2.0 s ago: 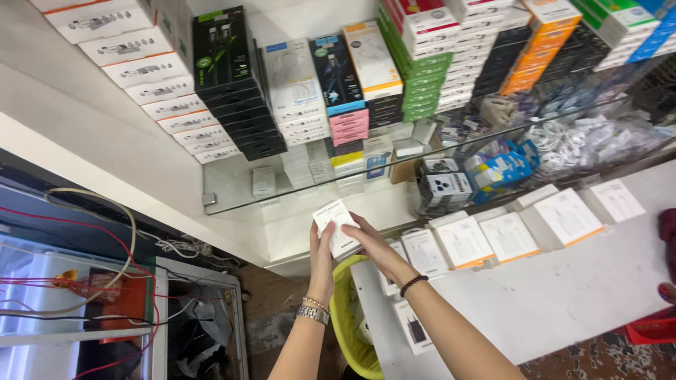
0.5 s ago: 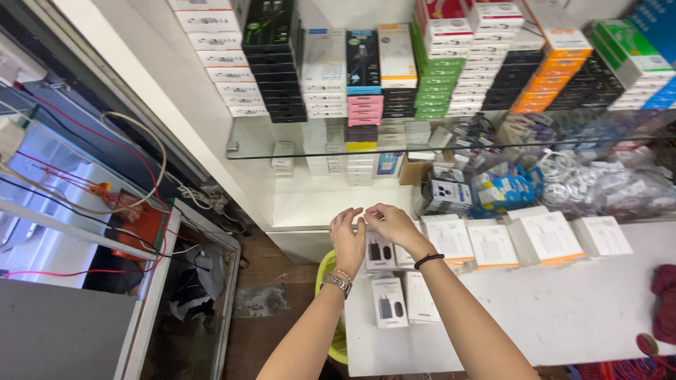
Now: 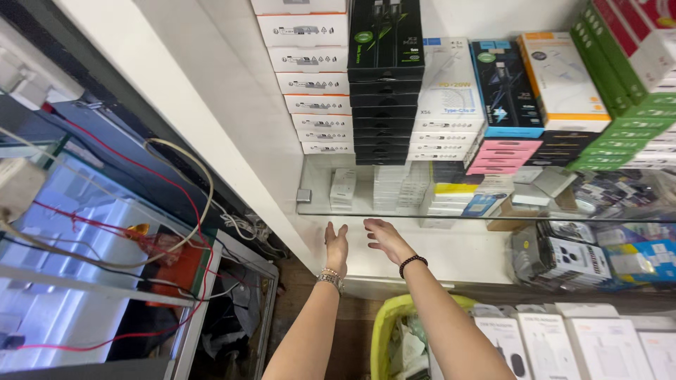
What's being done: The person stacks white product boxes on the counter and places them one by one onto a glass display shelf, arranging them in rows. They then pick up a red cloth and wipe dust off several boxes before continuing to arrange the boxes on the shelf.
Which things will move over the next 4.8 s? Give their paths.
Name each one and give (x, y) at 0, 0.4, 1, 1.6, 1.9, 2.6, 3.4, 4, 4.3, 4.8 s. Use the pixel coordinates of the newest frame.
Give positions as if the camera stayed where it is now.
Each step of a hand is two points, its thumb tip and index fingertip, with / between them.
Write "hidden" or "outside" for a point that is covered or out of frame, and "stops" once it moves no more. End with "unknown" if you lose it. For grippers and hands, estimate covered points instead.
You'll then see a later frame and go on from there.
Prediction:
stack of white adapter boxes: (342, 188) (342, 188) (341, 188) (375, 251) (483, 324) outside outside outside outside outside
left hand: (346, 222)/(327, 218) (333, 209)/(336, 209) (333, 206)/(336, 207) (356, 230)/(368, 238) (451, 291)/(440, 267) (532, 364)/(488, 335) outside/(568, 379) (468, 315)/(442, 279) (383, 236)/(362, 219) (367, 157)/(369, 154)
right hand: (362, 217)/(362, 219) (354, 190)/(355, 193) (343, 185)/(355, 187) (375, 255)/(387, 247) (478, 315)/(476, 286) outside/(547, 364) outside/(556, 360) (512, 316)/(507, 301) (424, 260)/(422, 247) (426, 168)/(425, 161)

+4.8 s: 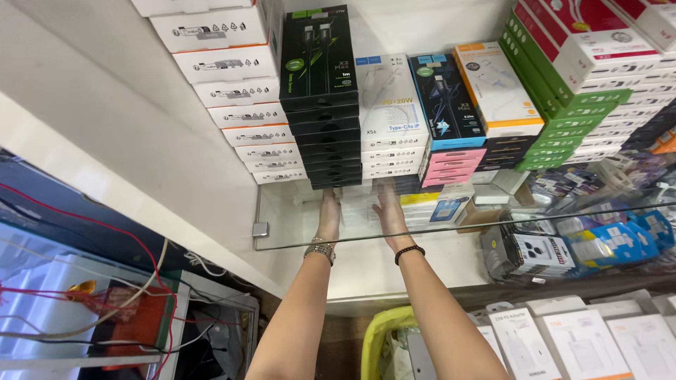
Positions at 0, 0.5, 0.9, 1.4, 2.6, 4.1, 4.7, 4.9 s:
stack of flat white boxes: (357, 203) (360, 203) (363, 214) (369, 225) outside outside stops
left hand: (328, 175)/(332, 172) (332, 185)/(346, 188) (342, 194)/(340, 191) (352, 223)/(343, 215) outside/(576, 365) (564, 325)/(578, 345) (602, 347)/(595, 349) (599, 333)/(593, 334)
right hand: (386, 179)/(386, 172) (390, 187)/(385, 190) (376, 185)/(385, 182) (387, 214)/(379, 215) outside/(657, 374) outside/(616, 366) (614, 358)/(631, 344) (642, 341)/(650, 354)

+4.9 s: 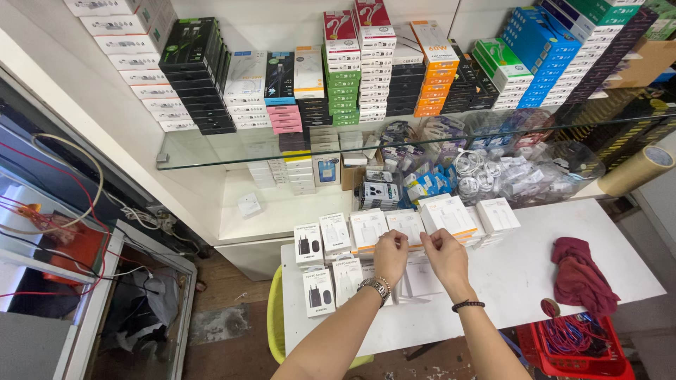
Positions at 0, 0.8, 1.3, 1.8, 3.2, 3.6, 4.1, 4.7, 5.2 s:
tall stack of white Apple boxes: hidden (264, 168) (264, 168) (264, 168) (276, 175) (268, 182) (262, 195) (240, 216) (271, 208)
left hand: (405, 238)/(404, 240) (310, 188)/(314, 189) (257, 200)/(251, 202) (240, 207)/(242, 209) (257, 172)/(270, 183) (243, 180)/(257, 193) (245, 192)/(265, 195) (217, 209)/(247, 207) (242, 195)/(276, 192)
right hand: (423, 237)/(431, 247) (318, 193)/(323, 196) (276, 200)/(284, 199) (246, 223)/(264, 198) (286, 192)/(284, 189) (289, 183)/(285, 195) (278, 190)/(275, 199) (263, 204)/(254, 216) (298, 192)/(282, 204)

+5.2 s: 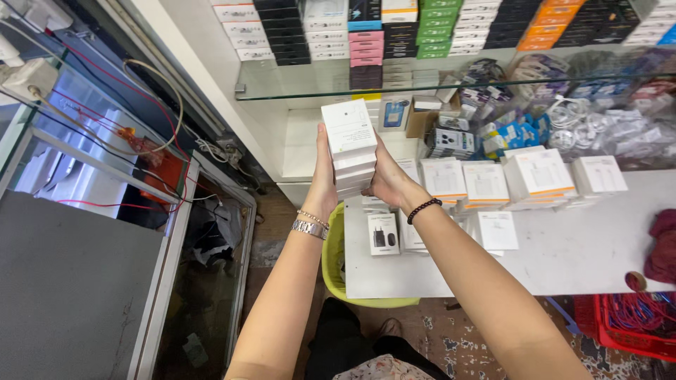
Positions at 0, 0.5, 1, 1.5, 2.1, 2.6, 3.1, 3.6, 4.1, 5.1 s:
tall stack of white Apple boxes: (351, 142) (539, 181) (625, 237) (588, 233) (567, 232) (592, 228) stops
left hand: (319, 128)/(348, 129) (479, 146)/(494, 152) (554, 194)/(556, 211) (530, 208)/(524, 220) (538, 218)/(515, 196) (470, 159)/(455, 147) (357, 126)/(355, 137) (325, 118)/(338, 135) (319, 106)/(346, 109) (342, 102)/(357, 107)
right hand: (375, 129)/(352, 143) (541, 164)/(486, 166) (629, 218)/(575, 211) (585, 224)/(545, 221) (541, 225)/(512, 223) (586, 155)/(572, 165) (394, 127)/(387, 133) (359, 144)/(358, 146) (357, 147)/(357, 147) (339, 123)/(348, 100)

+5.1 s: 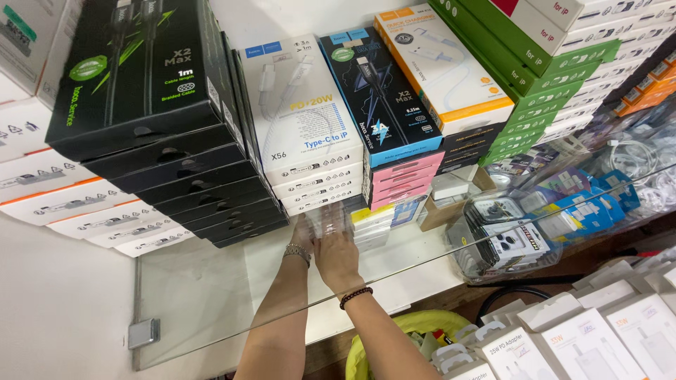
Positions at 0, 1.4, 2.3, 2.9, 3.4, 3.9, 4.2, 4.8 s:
stack of white cable boxes: (327, 221) outside outside outside outside outside stops
left hand: (305, 199)/(326, 197) (335, 324)/(355, 291) outside outside (607, 336)/(594, 326) outside/(670, 352) outside (333, 273)/(322, 268)
right hand: (316, 238)/(321, 205) (470, 348)/(418, 313) outside outside outside outside/(653, 299) outside (414, 254)/(404, 248)

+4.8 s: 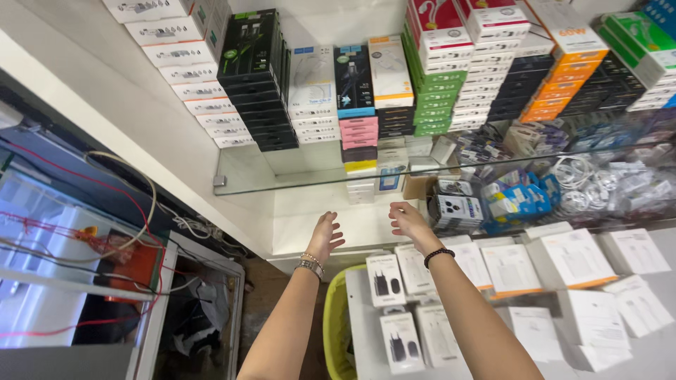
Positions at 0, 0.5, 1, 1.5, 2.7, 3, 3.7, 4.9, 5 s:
stack of boxes with dark HDMI box on top: (360, 169) (360, 169) (365, 177) (340, 181) (483, 249) outside outside outside outside
left hand: (334, 213)/(329, 212) (344, 188)/(344, 191) (355, 158)/(369, 169) (332, 185)/(348, 196) (433, 247)/(433, 240) (672, 267)/(631, 246) outside/(646, 262) (463, 188)/(468, 188) (417, 193)/(421, 193)
right hand: (393, 209)/(389, 207) (397, 182)/(391, 186) (400, 174)/(392, 184) (367, 194)/(359, 208) (491, 273)/(447, 261) outside/(667, 266) outside (466, 201)/(470, 185) (424, 207)/(429, 196)

